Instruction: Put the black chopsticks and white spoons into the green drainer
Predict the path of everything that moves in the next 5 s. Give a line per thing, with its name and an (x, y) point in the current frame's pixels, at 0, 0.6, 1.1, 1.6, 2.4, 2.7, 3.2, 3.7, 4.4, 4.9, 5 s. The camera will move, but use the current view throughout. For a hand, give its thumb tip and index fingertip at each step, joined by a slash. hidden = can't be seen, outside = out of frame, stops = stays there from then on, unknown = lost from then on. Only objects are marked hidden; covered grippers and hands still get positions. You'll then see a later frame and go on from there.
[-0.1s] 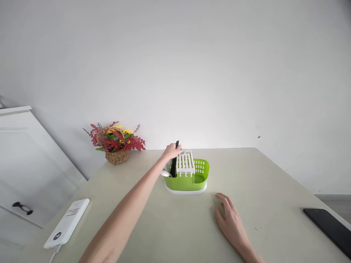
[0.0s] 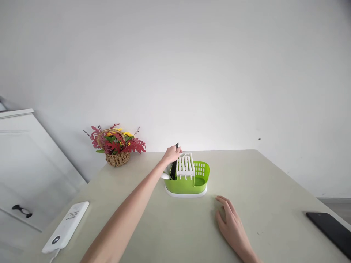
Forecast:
bunch of black chopsticks: (174, 164) (146, 144) (116, 207) (121, 214) (118, 208) stops
bunch of white spoons: (166, 175) (166, 175) (166, 175) (166, 175) (166, 175) (166, 175) (166, 175) (166, 175) (170, 166) stops
left hand: (181, 147)/(182, 154) (130, 131)/(131, 133) (129, 171)/(130, 174) (134, 183)/(135, 183) (134, 185)/(136, 184) (134, 185)/(136, 184) (135, 185)/(136, 182) (167, 175)/(164, 164) (173, 168)/(176, 161) (175, 166)/(175, 164) (174, 165)/(174, 165)
right hand: (219, 211)/(216, 200) (219, 213)/(217, 203) stops

